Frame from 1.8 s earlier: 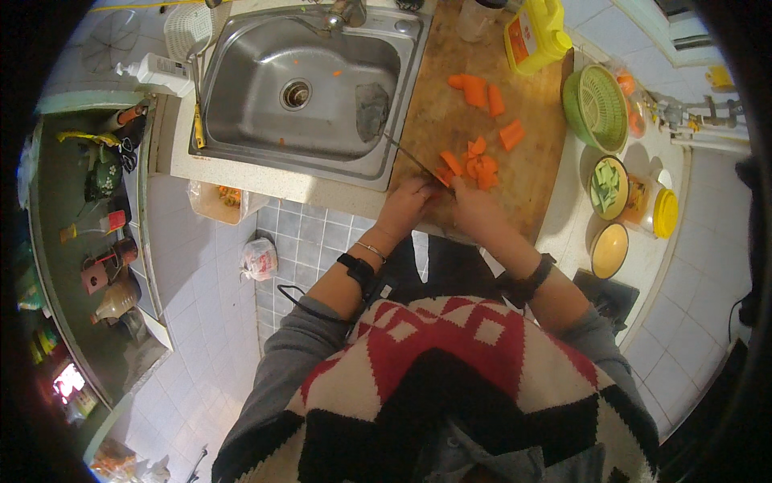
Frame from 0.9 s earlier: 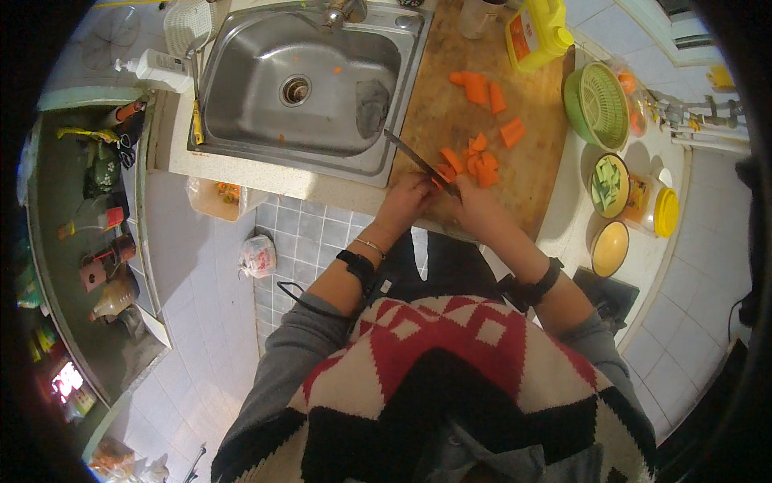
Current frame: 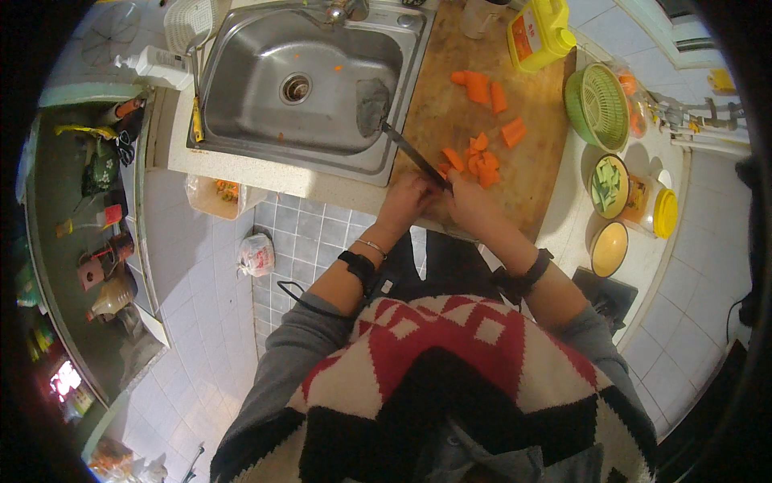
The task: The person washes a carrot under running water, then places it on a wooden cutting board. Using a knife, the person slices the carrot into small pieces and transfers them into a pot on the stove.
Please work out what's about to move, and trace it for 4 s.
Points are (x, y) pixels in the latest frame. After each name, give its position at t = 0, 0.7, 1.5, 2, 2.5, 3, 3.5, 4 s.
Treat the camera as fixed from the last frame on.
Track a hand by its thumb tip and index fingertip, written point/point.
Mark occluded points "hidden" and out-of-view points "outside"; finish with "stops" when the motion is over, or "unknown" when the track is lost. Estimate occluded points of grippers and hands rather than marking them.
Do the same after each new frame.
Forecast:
cleaver knife: (417, 157) (417, 155) (419, 160) (414, 159) (419, 163) (417, 162) (411, 158) (481, 142)
left hand: (435, 196)/(433, 186) (436, 191)/(432, 202) (438, 191)/(432, 202) (438, 191)/(435, 201) (437, 191)/(436, 203) (437, 191)/(438, 200) (437, 191)/(438, 200) (439, 178)/(427, 180)
right hand: (446, 194)/(451, 179) (444, 191)/(450, 179) (447, 194)/(453, 183) (443, 196)/(450, 183) (447, 198)/(454, 186) (445, 198)/(454, 187) (443, 194)/(447, 183) (492, 189)/(492, 178)

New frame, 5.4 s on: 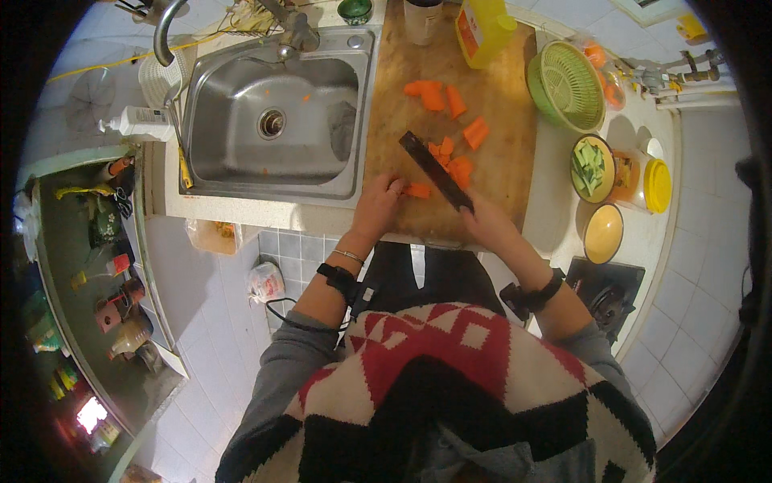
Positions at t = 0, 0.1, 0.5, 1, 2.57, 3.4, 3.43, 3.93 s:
cleaver knife: (437, 173) (432, 174) (417, 183) (407, 183) (402, 175) (404, 173) (404, 172) (401, 180)
left hand: (403, 198)/(404, 181) (403, 200)/(404, 183) (411, 209)/(414, 199) stops
right hand: (463, 209)/(464, 194) (460, 210)/(460, 193) (450, 215)/(451, 203) (447, 217)/(447, 202) (440, 211)/(444, 197) (439, 207)/(443, 194) (437, 205)/(441, 193) (441, 215)/(443, 199)

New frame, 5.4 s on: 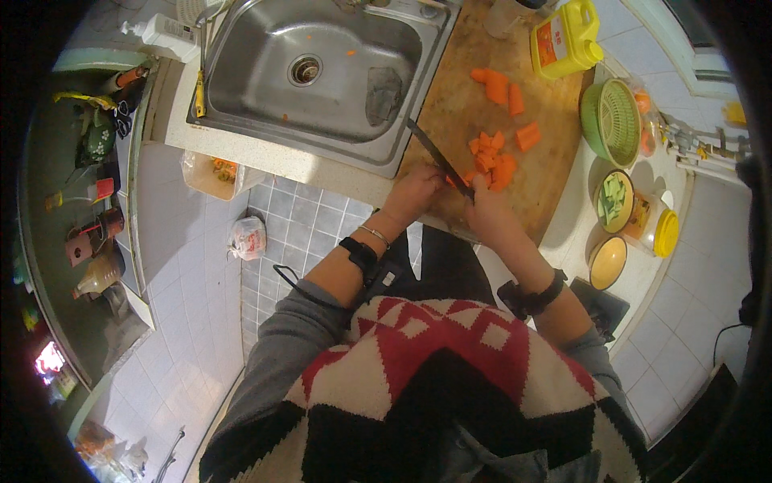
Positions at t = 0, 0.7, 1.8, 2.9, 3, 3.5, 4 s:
cleaver knife: (440, 159) (433, 158) (436, 154) (435, 150) (432, 156) (420, 151) (486, 171)
left hand: (440, 192)/(441, 187) (437, 191)/(440, 187) (437, 192)/(436, 188) (437, 193)/(438, 188) (437, 193)/(437, 189) (434, 193)/(434, 187) (445, 159)/(444, 154)
right hand: (470, 200)/(475, 185) (465, 200)/(471, 188) (464, 193)/(471, 183) (457, 191)/(466, 182) (461, 199)/(469, 188) (446, 192)/(456, 182) (508, 202)/(509, 183)

